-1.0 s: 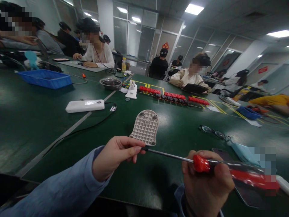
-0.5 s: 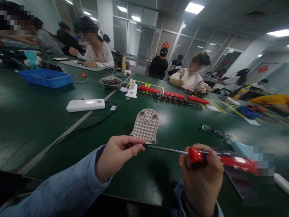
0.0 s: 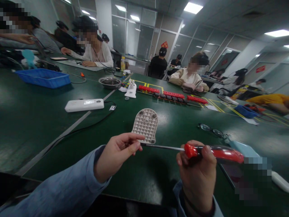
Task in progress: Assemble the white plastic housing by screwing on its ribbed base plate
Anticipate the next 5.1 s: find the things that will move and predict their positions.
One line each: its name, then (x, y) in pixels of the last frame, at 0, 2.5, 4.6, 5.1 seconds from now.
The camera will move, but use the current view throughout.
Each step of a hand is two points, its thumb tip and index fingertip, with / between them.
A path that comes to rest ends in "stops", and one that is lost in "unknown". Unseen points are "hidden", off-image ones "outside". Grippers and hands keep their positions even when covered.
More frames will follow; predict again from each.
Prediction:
left hand: (141, 143)/(144, 139) (138, 116)/(148, 122) (141, 121)/(146, 120) (142, 121)/(147, 122)

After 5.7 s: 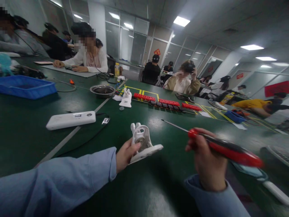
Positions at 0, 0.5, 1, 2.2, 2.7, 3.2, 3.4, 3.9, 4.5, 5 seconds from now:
red and black screwdriver: (201, 136) (160, 143) hidden hidden hidden (160, 126) stops
white plastic housing with ribbed base: (144, 145) (149, 162) (148, 163) (153, 130) (152, 119) (170, 122) (148, 155) (142, 163) stops
small white hinge bracket: (135, 127) (148, 139) (149, 145) hidden (172, 139) (172, 139) (172, 139) (172, 139) (144, 137) (144, 144)
left hand: (141, 141)/(147, 140) (144, 158)/(151, 143) (140, 161)/(150, 146) (137, 116)/(136, 110) (142, 118)/(145, 115) (131, 117)/(130, 119) (119, 114)/(120, 117) (136, 128)/(139, 126) (139, 137)/(139, 138) (138, 136)/(139, 138)
right hand: (196, 138)/(193, 132) (163, 139)/(157, 133) (149, 120)/(152, 139) (155, 112)/(151, 114) (154, 112)/(160, 108) (169, 108)/(172, 104) (148, 133)/(150, 131) (170, 133)/(170, 126) (140, 143)/(141, 134) (144, 143)/(140, 135)

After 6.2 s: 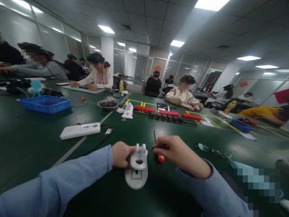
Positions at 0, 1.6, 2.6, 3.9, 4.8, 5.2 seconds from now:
red and black screwdriver: (159, 153) (159, 153) (159, 153) (212, 160) (190, 170) (202, 186)
white plastic housing with ribbed base: (137, 168) (138, 155) (140, 168) stops
small white hinge bracket: (140, 149) (140, 134) hidden hidden hidden hidden
metal washer: (154, 148) (139, 144) hidden hidden hidden hidden
left hand: (134, 167)/(139, 151) (136, 148)/(132, 153) unknown
right hand: (154, 150)/(155, 151) (145, 148)/(143, 142) (145, 154)/(144, 146) (212, 169)/(205, 147) (202, 182)/(194, 164) (221, 194)/(205, 179)

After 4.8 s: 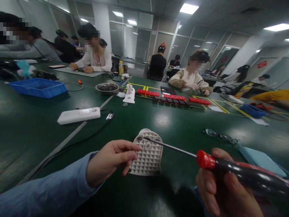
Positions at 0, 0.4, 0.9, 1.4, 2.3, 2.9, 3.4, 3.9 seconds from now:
red and black screwdriver: (212, 163) (229, 184) (216, 192) (209, 182) (216, 183) (213, 180) hidden hidden
small dark screw: hidden hidden (139, 162) (139, 163) (146, 157) (145, 157) (152, 157) (162, 152)
left hand: (137, 155)/(139, 151) (138, 157)/(143, 142) (139, 163)/(146, 146) (137, 162)/(146, 148) (130, 153)/(135, 144) (127, 154)/(127, 153) (120, 128)/(118, 125) (147, 144)/(148, 151)
right hand: (230, 177)/(217, 155) (262, 197)/(231, 173) (238, 198)/(219, 182) (226, 183)/(207, 169) (233, 176)/(215, 165) (232, 176)/(214, 164) (244, 180)/(226, 168) (275, 190)/(251, 174)

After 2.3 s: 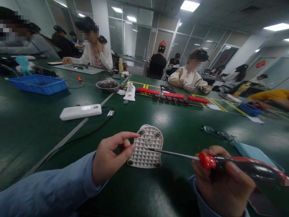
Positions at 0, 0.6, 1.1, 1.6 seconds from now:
red and black screwdriver: (213, 162) (212, 162) (223, 166) (245, 169)
small dark screw: (148, 149) (148, 150) (154, 149) (164, 143)
left hand: (133, 145)/(137, 137) (130, 146)/(130, 145) (123, 123)/(121, 120) (148, 138)/(149, 145)
right hand: (228, 163)/(213, 154) (227, 164)/(211, 154) (237, 166)/(222, 156) (264, 173)/(244, 161)

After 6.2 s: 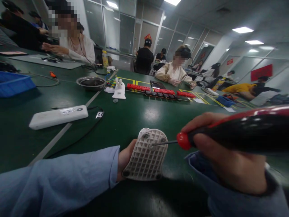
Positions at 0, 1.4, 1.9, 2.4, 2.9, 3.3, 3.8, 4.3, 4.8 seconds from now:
red and black screwdriver: (203, 137) (243, 130) (152, 125) (157, 125) stops
white plastic housing with ribbed base: (146, 155) (146, 151) (144, 149) (141, 150) (141, 147) (141, 142) (148, 113) (145, 104) (154, 99)
small white hinge bracket: hidden hidden (142, 127) (142, 130) hidden hidden hidden (173, 120) (173, 120)
left hand: (143, 136)/(160, 150) (140, 132)/(156, 142) (140, 148)/(147, 132) (133, 149)/(142, 140) (134, 151)/(141, 121) (136, 147)/(137, 107) (125, 98)/(124, 94) (137, 107)/(141, 102) (138, 113)/(141, 112)
right hand: (189, 134)/(187, 136) (242, 134)/(205, 119) (153, 126)/(148, 121) (137, 115)/(138, 133) (158, 113)/(158, 115) (164, 103)/(159, 109) (156, 99)/(147, 101) (151, 98)/(151, 95) (162, 93)/(162, 93)

